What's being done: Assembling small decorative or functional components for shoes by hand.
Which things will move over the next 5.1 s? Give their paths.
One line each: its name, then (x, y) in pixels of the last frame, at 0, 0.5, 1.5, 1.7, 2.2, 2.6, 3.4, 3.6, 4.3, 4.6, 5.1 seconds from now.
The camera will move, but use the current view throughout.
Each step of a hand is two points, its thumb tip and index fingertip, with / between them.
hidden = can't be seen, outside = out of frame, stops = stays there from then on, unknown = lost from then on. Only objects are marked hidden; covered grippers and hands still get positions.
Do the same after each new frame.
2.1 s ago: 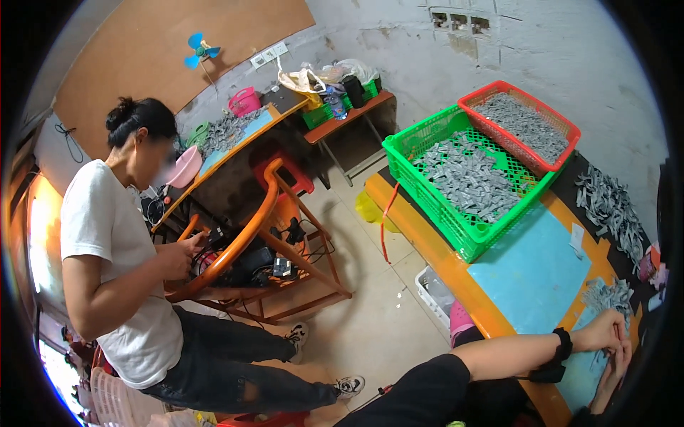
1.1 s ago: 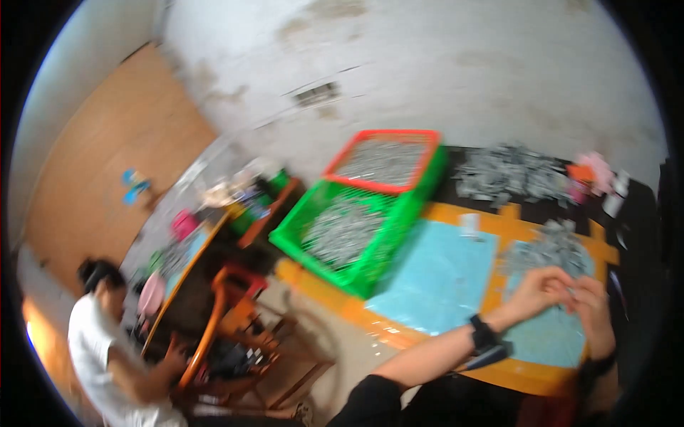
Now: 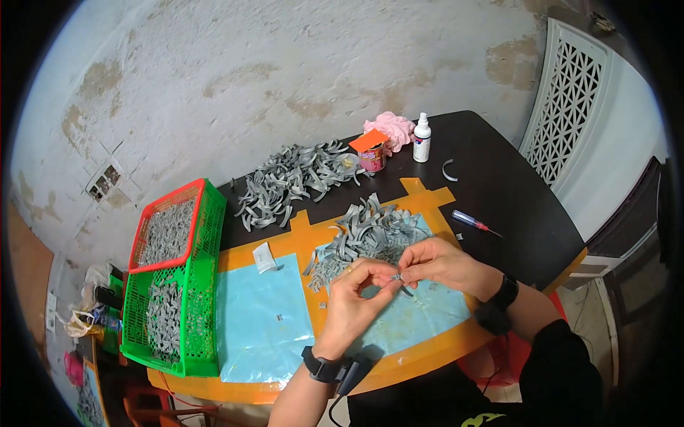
gray fabric strip with small buckle: (397, 278) (368, 279) (391, 270) (392, 269) (390, 276) (394, 278) (388, 279) (387, 283) (392, 274) (394, 274) (399, 282)
left hand: (397, 285)/(393, 273) (375, 285)/(368, 275) (385, 278)/(380, 268) (383, 277)/(378, 269) (388, 282)/(381, 273) (392, 286)/(386, 276) (390, 284)/(377, 256) (391, 287)/(376, 255) (386, 278)/(377, 252) (388, 275)/(379, 249) (401, 290)/(395, 255)
right hand: (406, 275)/(401, 275) (385, 280)/(384, 275) (403, 275)/(388, 263) (406, 271)/(391, 263) (405, 274)/(398, 275) (404, 279)/(399, 281) (400, 274)/(393, 271) (402, 284)/(392, 279) (406, 283)/(406, 276) (408, 277)/(405, 269) (404, 278)/(390, 272)

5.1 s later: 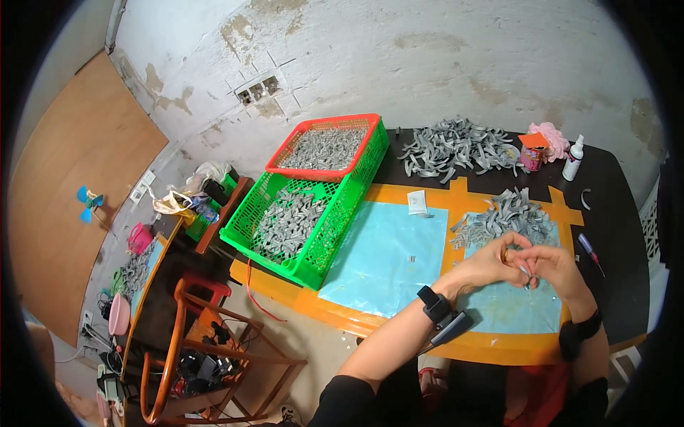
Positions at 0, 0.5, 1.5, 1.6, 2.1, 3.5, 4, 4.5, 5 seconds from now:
gray fabric strip with small buckle: (526, 271) (536, 253) (524, 257) (523, 257) (519, 258) (544, 246) (528, 260) (525, 262) (524, 265)
left hand: (526, 278)/(531, 247) (532, 256)/(535, 248) (519, 263)/(522, 251) (517, 264)/(520, 252) (519, 266)/(523, 241) (530, 267)/(541, 249) (518, 263)/(526, 252) (523, 271)/(528, 256) (520, 273)/(524, 261)
right hand: (532, 268)/(522, 259) (538, 256)/(543, 252) (534, 259)/(533, 257) (535, 259)/(531, 256) (529, 261)/(527, 257) (548, 245)/(549, 232) (536, 263)/(535, 246) (536, 266)/(531, 245) (533, 267)/(528, 249)

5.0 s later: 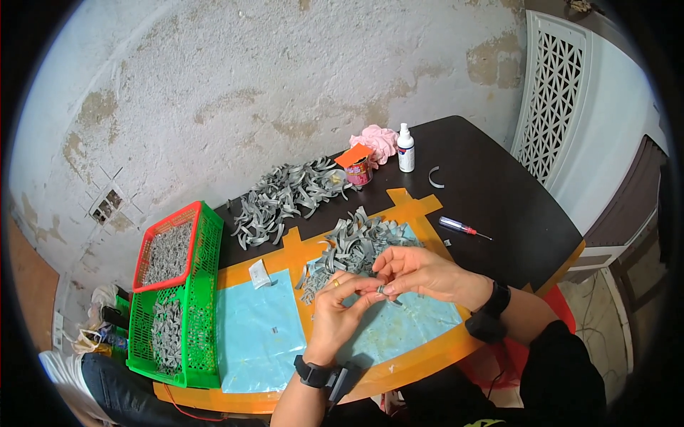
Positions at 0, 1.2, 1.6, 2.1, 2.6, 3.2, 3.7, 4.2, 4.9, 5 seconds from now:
right hand: (390, 288)/(379, 272) (375, 292)/(375, 280) (387, 287)/(382, 274) (391, 291)/(385, 275) (392, 290)/(385, 274) (391, 284)/(380, 268) (387, 291)/(384, 275) (387, 280)/(380, 267) (385, 283)/(390, 267) (386, 283)/(393, 266)

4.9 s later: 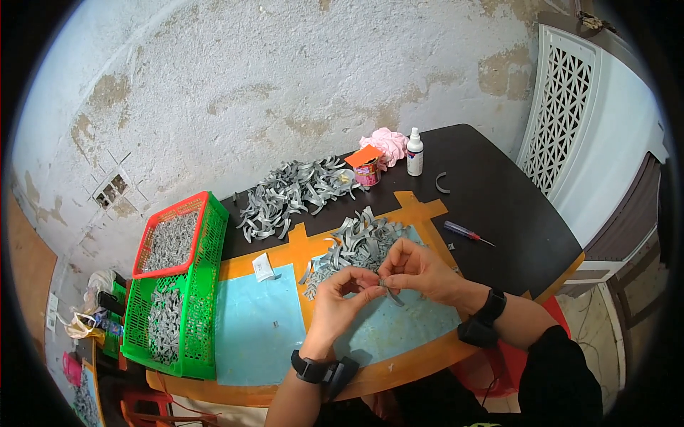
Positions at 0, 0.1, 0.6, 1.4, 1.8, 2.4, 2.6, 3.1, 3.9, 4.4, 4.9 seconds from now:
gray fabric strip with small buckle: (382, 282) (381, 282) (368, 288) (375, 284) (382, 288) (385, 290) (385, 289) (385, 291) (382, 286) (318, 252) hidden
left hand: (384, 291)/(379, 280) (383, 290)/(378, 282) (381, 289)/(375, 285) (383, 288)/(377, 282) (381, 290)/(377, 287) (382, 295)/(379, 293) (384, 297)/(379, 295) (382, 296)/(379, 295) (380, 290)/(377, 286) (312, 253)/(311, 250) (141, 298)/(143, 297)
right hand: (390, 281)/(395, 266) (391, 282)/(399, 265) (389, 288)/(387, 279) (391, 286)/(389, 281) (392, 291)/(392, 284) (392, 297)/(395, 291) (391, 297)/(395, 292) (391, 295)/(394, 293) (391, 287)/(391, 286) (395, 275)/(394, 272) (387, 278)/(389, 271)

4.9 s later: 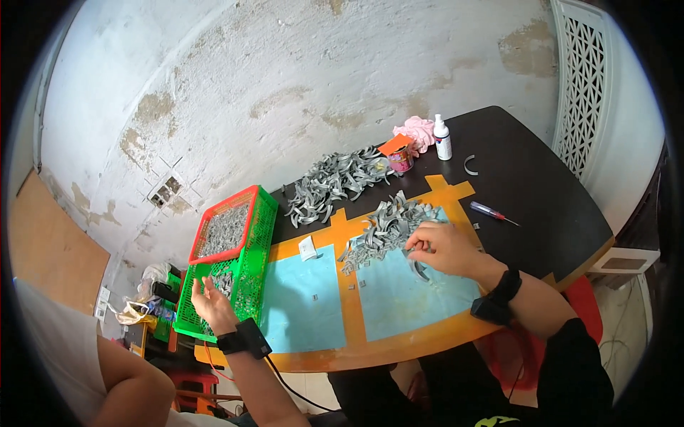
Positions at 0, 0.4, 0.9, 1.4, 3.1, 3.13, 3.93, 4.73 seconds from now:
left hand: (199, 275)/(201, 276) (349, 233)/(350, 222) (414, 256)/(420, 258) (362, 264)/(357, 260) (405, 255)/(409, 250) stops

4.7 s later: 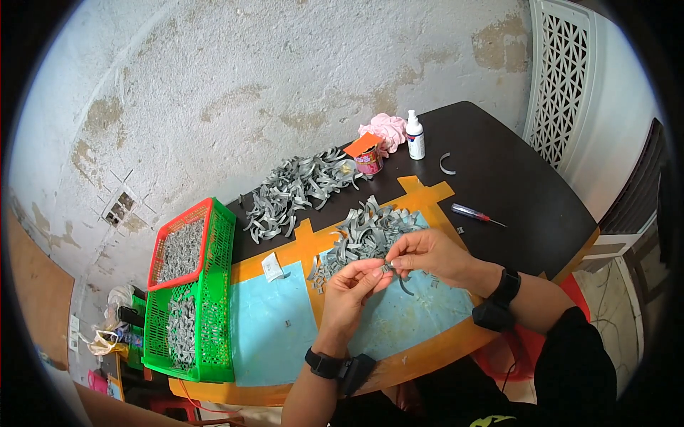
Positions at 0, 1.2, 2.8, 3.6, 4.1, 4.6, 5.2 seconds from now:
gray fabric strip: (388, 267) (391, 280) (394, 283) (397, 282) (392, 289) (399, 279) (393, 272)
small metal buckle: (386, 268) (389, 280) (393, 282) (396, 282) hidden hidden (392, 273)
left hand: (378, 271)/(382, 261) (384, 280)/(390, 269) (389, 282)/(390, 274) (393, 281)/(394, 275) (390, 281)/(392, 276) (373, 268)/(371, 252) (392, 282)/(391, 272)
right hand: (398, 264)/(392, 261) (400, 281)/(394, 263) (404, 279)/(402, 278) (401, 279)/(401, 278) (400, 284)/(398, 283) (405, 273)/(402, 270) (402, 272)/(397, 264)

